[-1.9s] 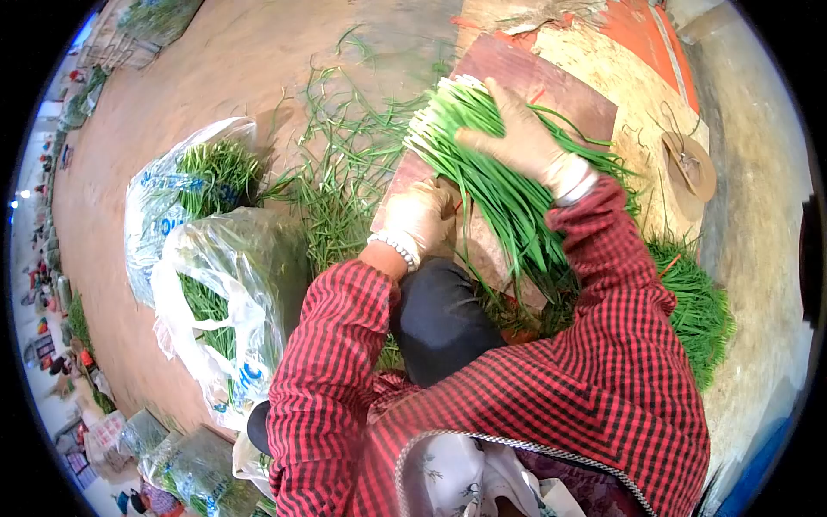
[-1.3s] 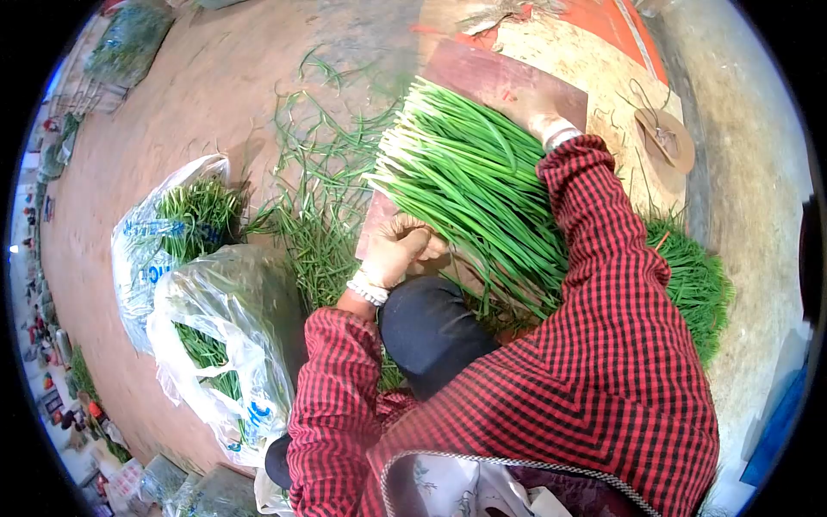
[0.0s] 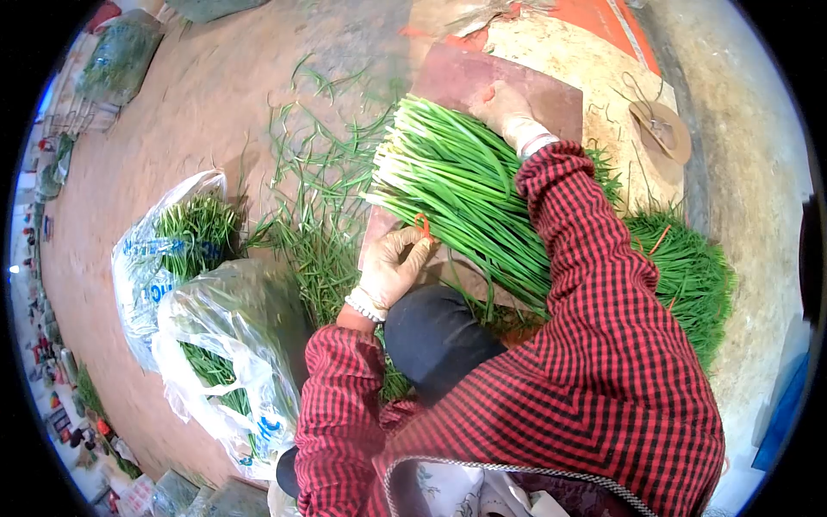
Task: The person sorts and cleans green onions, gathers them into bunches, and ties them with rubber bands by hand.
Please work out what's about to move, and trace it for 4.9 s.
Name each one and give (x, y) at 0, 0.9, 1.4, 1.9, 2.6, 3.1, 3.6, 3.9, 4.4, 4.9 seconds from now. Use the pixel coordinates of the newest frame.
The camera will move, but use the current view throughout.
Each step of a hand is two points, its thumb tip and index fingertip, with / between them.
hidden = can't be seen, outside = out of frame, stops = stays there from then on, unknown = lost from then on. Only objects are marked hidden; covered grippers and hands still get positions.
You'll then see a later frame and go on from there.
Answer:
bunch of green onions: (465, 187) (465, 187) (465, 187) (464, 204) (473, 237) (479, 236) (485, 240) (470, 252) (504, 189) (501, 188)
red tie string: (424, 226) (423, 230) (427, 230) (431, 225) (432, 225) (439, 218) (441, 218) (432, 247) (447, 220) (450, 231)
left hand: (429, 242)/(433, 242) (429, 246)/(433, 247) (432, 247)/(438, 247) (436, 242)/(442, 248) (436, 247)/(445, 255) (441, 238)/(448, 246) (425, 232)/(436, 227) (389, 201)/(382, 186) (373, 218)/(377, 194) (449, 250)/(426, 165)
right hand: (471, 110)/(486, 98) (480, 107)/(494, 103) (474, 107)/(485, 105) (427, 126)/(422, 121) (431, 211)/(424, 201) (443, 216)/(429, 199) (438, 186)/(433, 183) (433, 216)/(431, 204) (454, 204)/(449, 199) (468, 264)/(471, 259)

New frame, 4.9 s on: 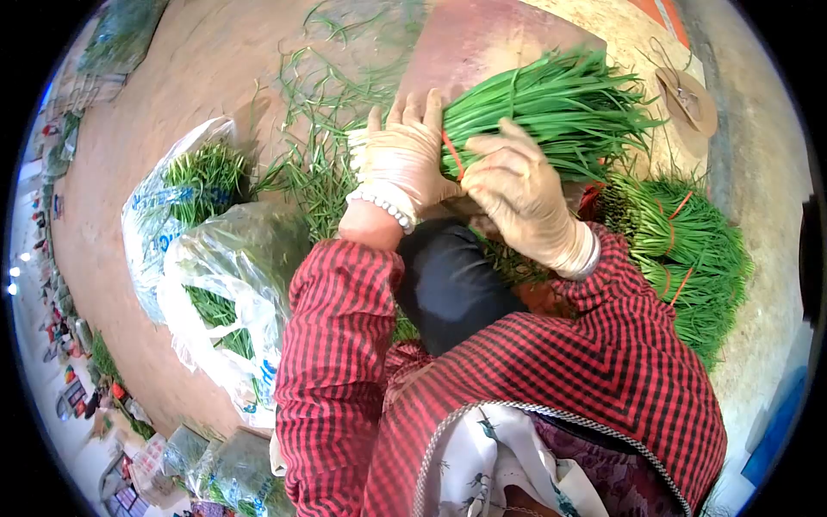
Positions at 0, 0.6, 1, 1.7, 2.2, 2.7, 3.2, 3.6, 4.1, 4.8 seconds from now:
bunch of green onions: (510, 119) (502, 123) (499, 115) (519, 71) (469, 109) (506, 117) (483, 99) (516, 126) (615, 342) (735, 323)
red tie string: (455, 158) (451, 141) (449, 142) (429, 140) (417, 140) (448, 167) (427, 163) (455, 178) (570, 341) (771, 312)
left hand: (455, 181)/(431, 92) (453, 183)/(427, 91) (450, 183)/(421, 101) (462, 186)/(443, 142) (419, 172)/(387, 131) (452, 196)/(412, 103) (425, 190)/(394, 127) (436, 215)/(400, 138) (568, 335)/(636, 298) (528, 241)/(552, 194)
right hand: (472, 190)/(475, 185) (475, 111)/(453, 89) (524, 186)/(533, 186) (461, 194)/(459, 146) (449, 164)/(443, 139) (472, 185)/(474, 213) (481, 120)/(461, 118) (487, 156)/(473, 167) (580, 362)/(583, 238) (760, 321)/(774, 323)

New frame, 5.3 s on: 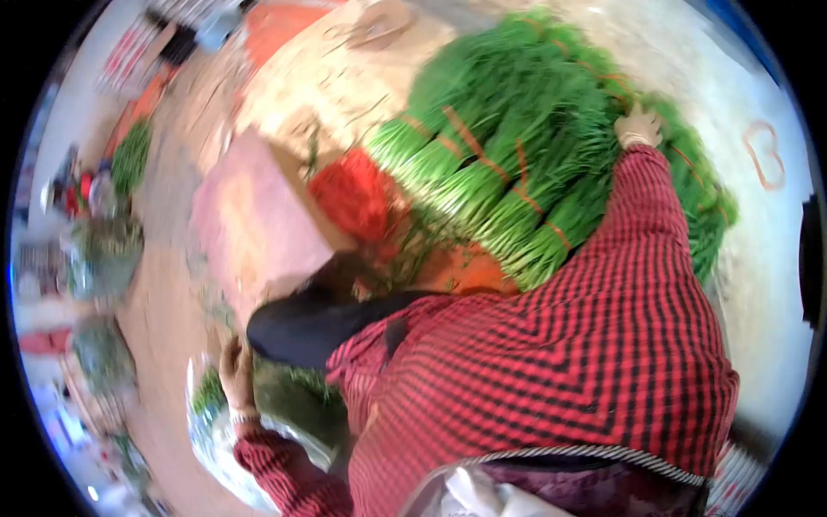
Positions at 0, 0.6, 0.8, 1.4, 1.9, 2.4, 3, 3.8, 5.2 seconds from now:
red tie string: hidden hidden (317, 216) (244, 288) (194, 348) hidden hidden hidden hidden
large white plastic bag of green onions: (284, 427) (284, 427) (284, 427) (284, 427) (284, 427) (297, 438) (306, 433) (293, 447) (306, 439)
left hand: (246, 349)/(236, 335) (233, 372)/(226, 360) (235, 277)/(225, 256) (227, 237)/(241, 237) (219, 390)/(222, 381) (333, 490)/(346, 491) (337, 498)/(331, 511) (338, 502)/(327, 507) (344, 496)/(352, 508)
right hand: (623, 117)/(639, 101) (363, 212)/(375, 213) (339, 222)/(342, 229) (355, 233)/(352, 229) (274, 267)/(289, 260) (299, 512)/(298, 505) (310, 499)/(306, 497) (301, 514)/(307, 511) (334, 475)/(331, 481)

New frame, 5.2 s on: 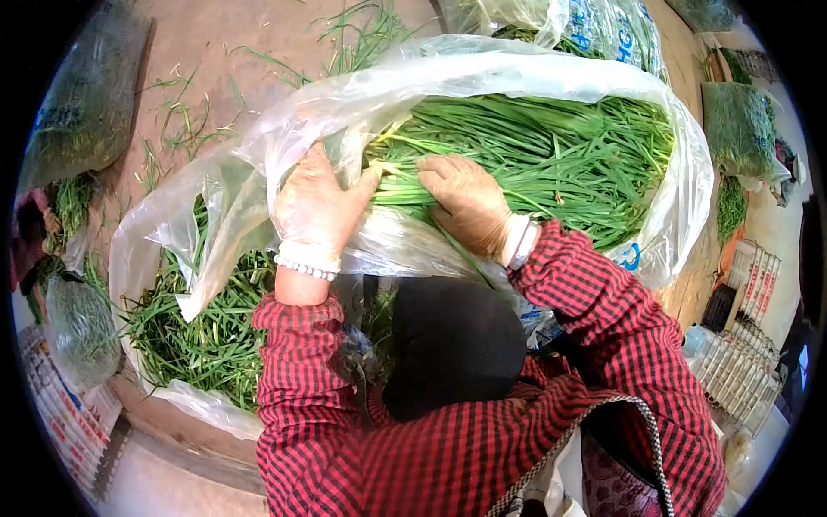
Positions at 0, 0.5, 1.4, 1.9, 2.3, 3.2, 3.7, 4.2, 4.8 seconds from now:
large white plastic bag of green onions: (491, 162) (503, 178) (494, 176) (490, 168) (519, 168) stops
loose bunch of green onions: (478, 181) (444, 195) (450, 199) (438, 179) (445, 186) (606, 214) (715, 358) (699, 378) (582, 320)
left hand: (371, 169)/(314, 133) (366, 242)/(355, 205) (319, 239)/(324, 232) (302, 231)/(283, 204) (347, 191)/(324, 160) (496, 174)/(491, 135) (550, 173)/(523, 131) (717, 409)/(727, 388) (596, 311)/(607, 321)
right hand: (434, 209)/(424, 174) (411, 164)/(408, 137) (401, 216)/(385, 190) (405, 194)/(414, 120) (421, 191)/(425, 141) (601, 209)/(608, 165) unknown

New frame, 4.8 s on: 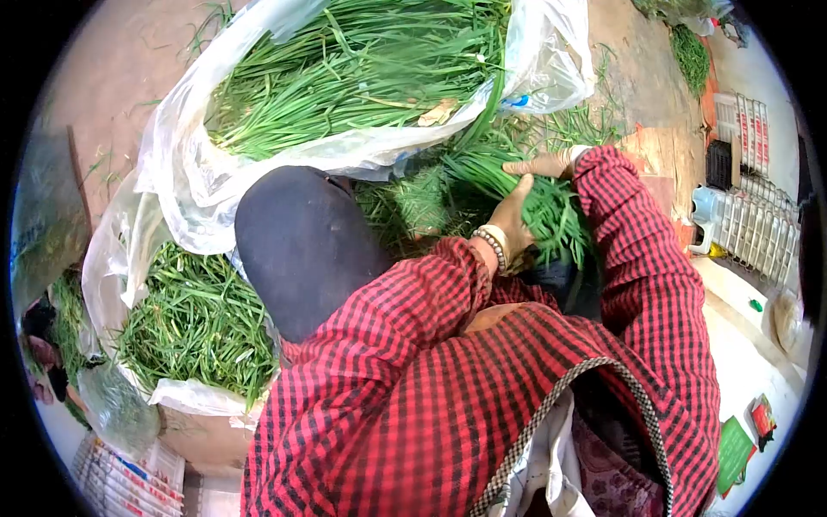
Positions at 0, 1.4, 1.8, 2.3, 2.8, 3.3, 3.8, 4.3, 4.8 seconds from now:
loose bunch of green onions: (517, 194) (584, 247) (508, 313) (448, 302) (455, 305) (444, 288) (477, 330) (437, 307) (424, 302)
left hand: (524, 176)/(548, 186) (535, 346)/(544, 287) (468, 416)/(471, 348) (431, 397)/(430, 348) (433, 405)/(428, 358) (418, 398)/(409, 349) (429, 409)/(421, 374) (412, 390)/(420, 350) (374, 372)/(369, 319)
right hand: (502, 173)/(504, 171) (703, 225)/(684, 178) (617, 176)/(590, 164) (674, 223)/(646, 206) (618, 165)/(604, 163) (629, 203)/(614, 181) (585, 255)/(569, 226) (551, 325)/(597, 276) (580, 244)/(608, 169)

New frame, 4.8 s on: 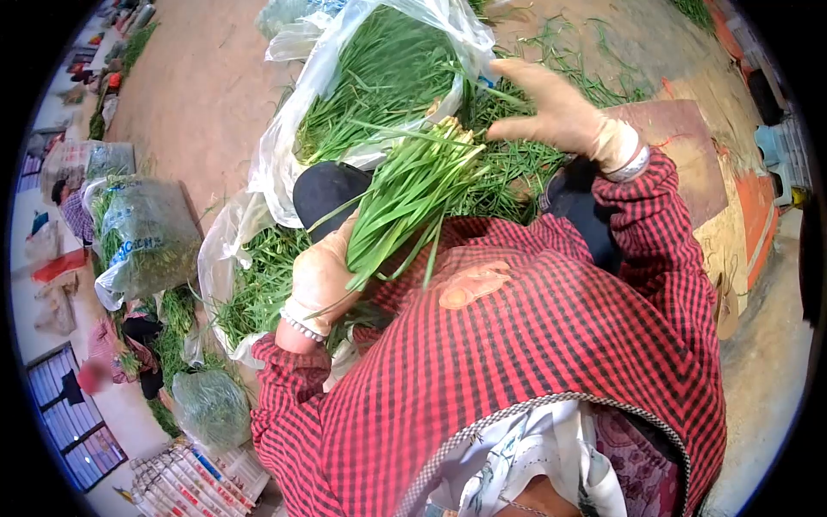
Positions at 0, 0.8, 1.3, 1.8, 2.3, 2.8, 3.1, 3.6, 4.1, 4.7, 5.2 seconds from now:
loose bunch of green onions: (401, 200) (433, 192) (392, 179) (400, 191) (404, 209) (416, 202) (403, 203) (414, 229) (410, 210) (395, 210) (394, 211)
left hand: (369, 256)/(362, 211) (388, 255)/(390, 196) (329, 244)/(353, 179) (339, 244)/(362, 190) (350, 247)/(374, 196) (358, 237)/(383, 204) (347, 242)/(373, 199) (368, 237)/(387, 207) (345, 249)/(370, 205) (334, 249)/(351, 206) (333, 249)/(351, 209)
right hand: (496, 125)/(496, 69) (477, 56)/(465, 67) (467, 121)/(475, 66) (537, 92)/(537, 90) (439, 156)/(430, 145) (583, 76)/(568, 71) (472, 136)/(482, 118) (472, 226)/(483, 230) (577, 167)/(584, 155) (507, 144)/(513, 129) (552, 115)/(559, 110)

